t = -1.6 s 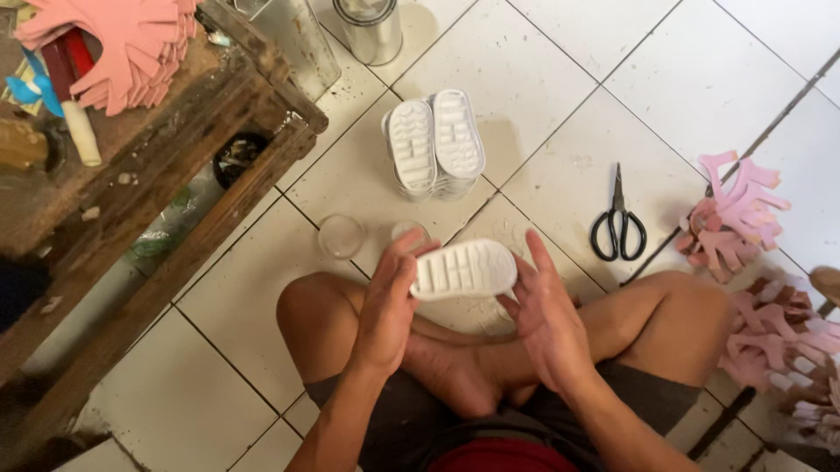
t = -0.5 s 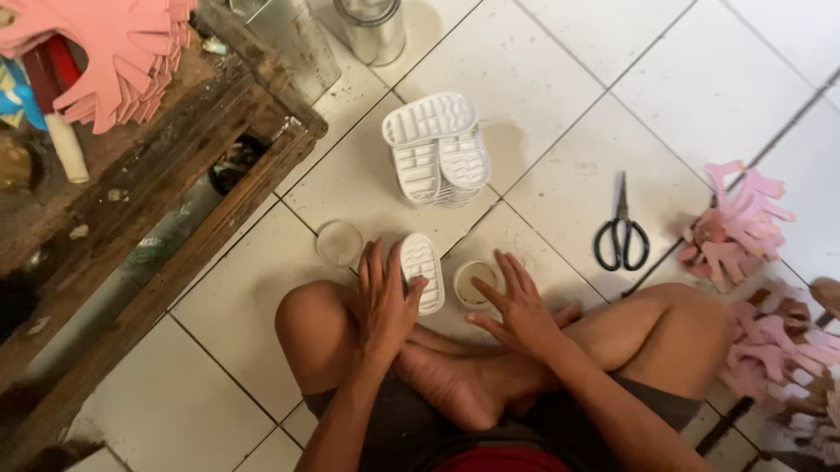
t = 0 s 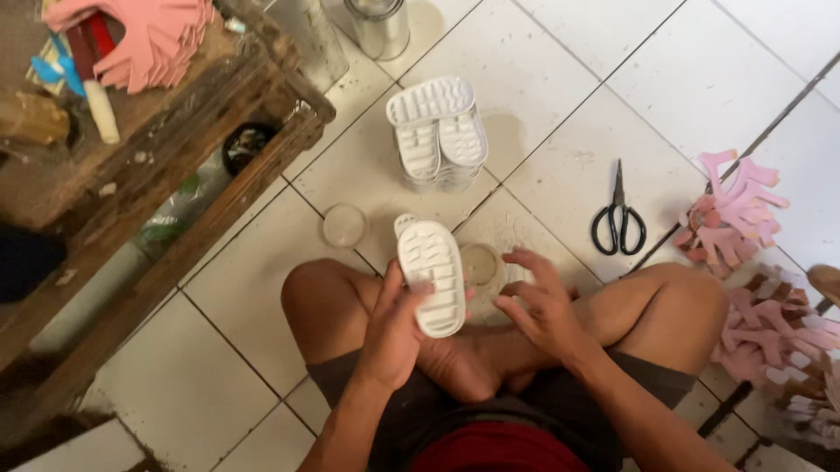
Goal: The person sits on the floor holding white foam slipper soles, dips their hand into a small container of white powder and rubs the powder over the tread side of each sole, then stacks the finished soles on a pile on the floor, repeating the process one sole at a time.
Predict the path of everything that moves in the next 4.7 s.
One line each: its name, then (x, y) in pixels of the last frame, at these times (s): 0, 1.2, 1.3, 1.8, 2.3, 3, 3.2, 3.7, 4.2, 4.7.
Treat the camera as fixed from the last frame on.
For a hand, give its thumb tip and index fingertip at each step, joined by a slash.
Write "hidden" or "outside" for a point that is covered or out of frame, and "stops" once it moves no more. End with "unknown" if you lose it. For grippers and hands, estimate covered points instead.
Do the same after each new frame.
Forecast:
white foam slipper sole: (432, 278) (504, 281) (473, 285) (419, 301) (482, 337) (492, 287) (506, 288) (445, 281) (486, 296) (480, 295)
left hand: (429, 290)/(432, 256) (481, 298)/(474, 259) (447, 290)/(431, 250) (421, 310)/(406, 265) (478, 351)/(482, 303) (490, 313)/(478, 262) (491, 309)/(479, 263) (457, 297)/(420, 246) (434, 278)/(482, 246) (450, 276)/(473, 241)
right hand: (488, 302)/(496, 287) (485, 403)/(456, 330) (478, 344)/(463, 306) (476, 297)/(484, 269) (530, 404)/(510, 303) (513, 396)/(506, 313) (508, 380)/(510, 297) (485, 406)/(476, 318) (481, 404)/(477, 312) (473, 373)/(484, 289)

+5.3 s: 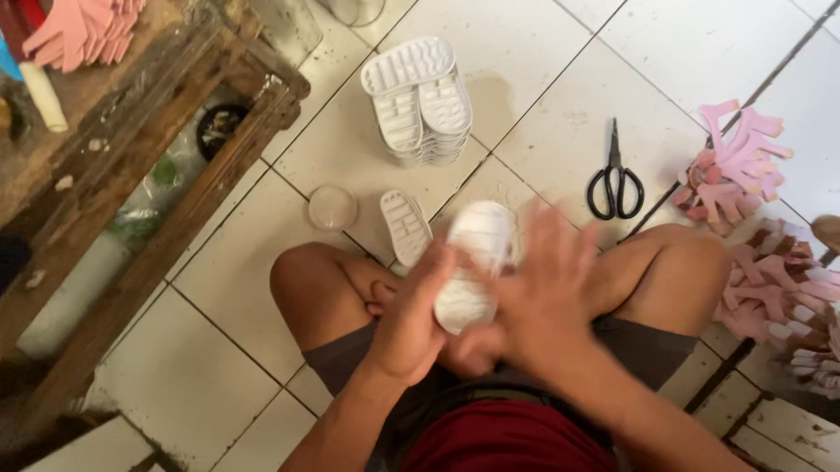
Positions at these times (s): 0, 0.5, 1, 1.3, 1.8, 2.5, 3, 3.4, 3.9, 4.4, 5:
white foam slipper sole: (472, 267) (473, 291) (466, 305) (454, 267) (427, 111) stops
white foam slipper sole: (406, 227) (406, 227) (406, 227) (406, 227) (406, 227) (409, 222) (459, 279) (495, 317) (494, 258) (367, 259) (459, 312)
left hand: (435, 245)/(474, 212) (445, 308)/(451, 249) (427, 296)/(458, 253) (406, 240)/(430, 226) (392, 108)/(364, 87) (416, 232)/(395, 191) (459, 298)/(446, 245) (488, 329)/(487, 266) (494, 285)/(471, 226) (371, 256)/(363, 224) (461, 326)/(464, 262)
right hand: (453, 352)/(464, 257) (482, 358)/(495, 263) (468, 378)/(457, 291) (552, 238)/(526, 207) (483, 122)/(488, 87) (458, 269)/(467, 229) (511, 305)/(509, 260) (540, 410)/(514, 295) (515, 352)/(517, 267) (462, 269)/(468, 228) (523, 352)/(508, 279)

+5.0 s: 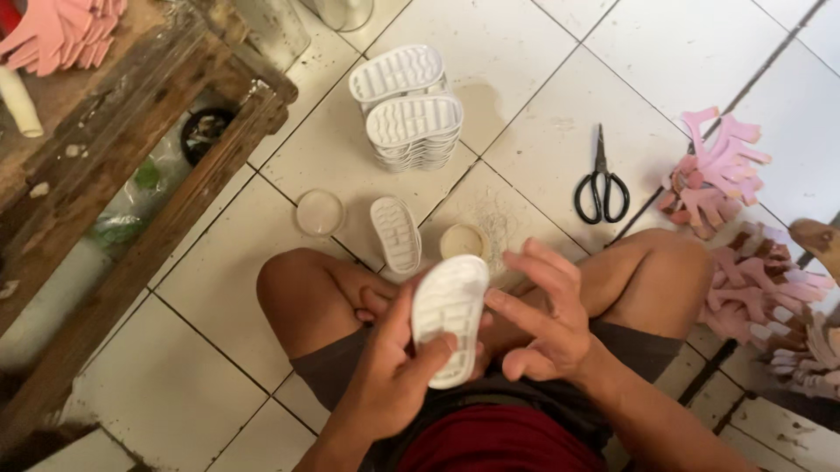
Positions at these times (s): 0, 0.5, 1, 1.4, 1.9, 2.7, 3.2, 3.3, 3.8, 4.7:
white foam slipper sole: (448, 321) (471, 301) (486, 283) (445, 273) (475, 305) (434, 288) (476, 337) (467, 342) (410, 293) (363, 97)
left hand: (450, 334)/(453, 270) (475, 322)/(475, 251) (477, 294)/(472, 220) (457, 295)/(427, 222) (430, 289)/(453, 236) (388, 273)/(420, 219) (439, 342)/(457, 284) (426, 336)/(452, 286) (370, 278)/(414, 243) (353, 236)/(359, 215)
right hand: (512, 359)/(496, 286) (514, 378)/(497, 284) (495, 371)/(496, 282) (473, 380)/(482, 300) (472, 394)/(454, 302) (436, 422)/(434, 330) (485, 376)/(485, 283) (457, 397)/(451, 304) (442, 407)/(439, 329) (360, 150)/(417, 60)

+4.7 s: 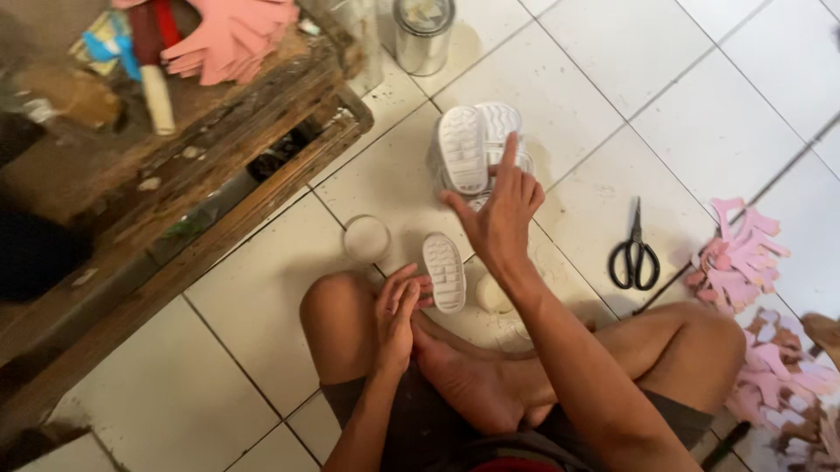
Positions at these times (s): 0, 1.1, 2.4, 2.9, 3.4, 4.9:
white foam slipper sole: (444, 273) (455, 359) (566, 360) (350, 358) (495, 394) (522, 374)
left hand: (417, 273)/(418, 253) (439, 347)/(445, 320) (538, 375)/(543, 334) (356, 354)/(336, 323) (486, 406)/(488, 364) (535, 390)/(498, 336)
right hand: (439, 194)/(519, 126) (513, 331)/(527, 316) outside/(496, 403) (493, 331)/(499, 287) (552, 411)/(545, 365) (553, 462)/(568, 383)

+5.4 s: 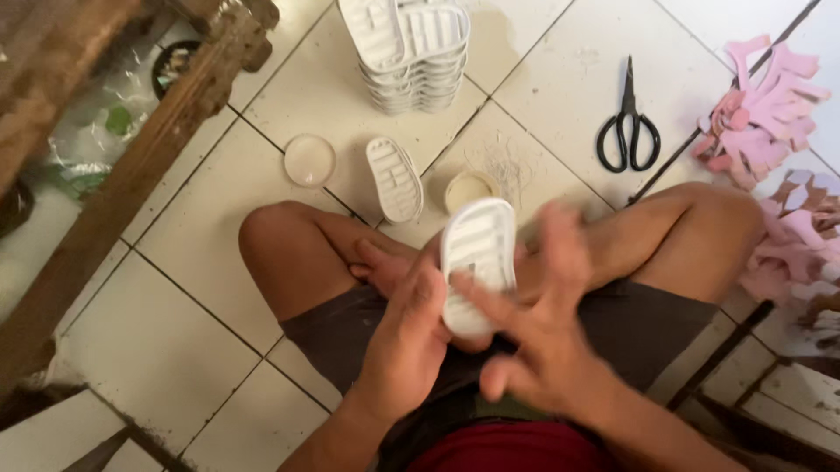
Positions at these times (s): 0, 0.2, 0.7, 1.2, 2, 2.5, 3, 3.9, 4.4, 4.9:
white foam slipper sole: (476, 267) (446, 263) (449, 259) (466, 271) (463, 291) (489, 89) outside stops
white foam slipper sole: (395, 178) (395, 178) (395, 178) (395, 178) (395, 178) (395, 178) (395, 178) (457, 261) (499, 269) (480, 217)
left hand: (425, 268)/(473, 221) (406, 251)/(450, 213) (428, 244)/(450, 194) (432, 247)/(465, 199) (423, 281)/(448, 227) (420, 188)/(398, 146) (400, 157)/(353, 111) (458, 284)/(450, 235) (492, 294)/(491, 246) (487, 254)/(472, 216)
right hand: (486, 383)/(465, 286) (455, 384)/(451, 288) (447, 391)/(435, 290) (450, 384)/(455, 277) (461, 384)/(456, 286) (483, 155)/(527, 86) (441, 102)/(494, 7) (523, 284)/(518, 232) (541, 331)/(525, 233) (488, 373)/(481, 278)

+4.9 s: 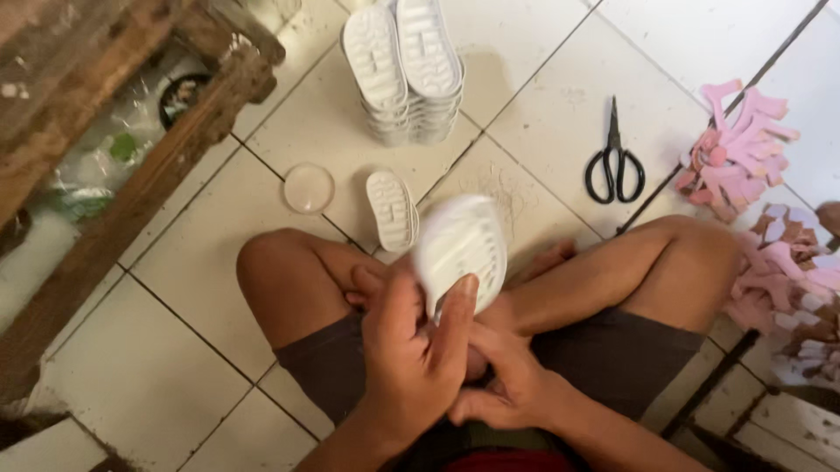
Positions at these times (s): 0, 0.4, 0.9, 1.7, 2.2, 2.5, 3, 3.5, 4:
white foam slipper sole: (461, 258) (324, 275) (434, 312) (480, 286) (480, 270) (445, 265) (461, 273) (477, 291) (477, 323)
left hand: (467, 292)/(453, 256) (321, 267)/(317, 236) (439, 332)/(437, 267) (482, 314)/(481, 244) (482, 298)/(461, 220) (460, 292)/(437, 235) (428, 279)/(463, 223) (438, 274)/(471, 235) (445, 345)/(463, 283)
right hand: (469, 408)/(464, 313) (450, 262)/(453, 213) (508, 354)/(501, 285) (513, 396)/(501, 304) (502, 400)/(504, 301) (480, 435)/(470, 334) (456, 398)/(463, 295) (447, 394)/(466, 289) (501, 377)/(506, 272)

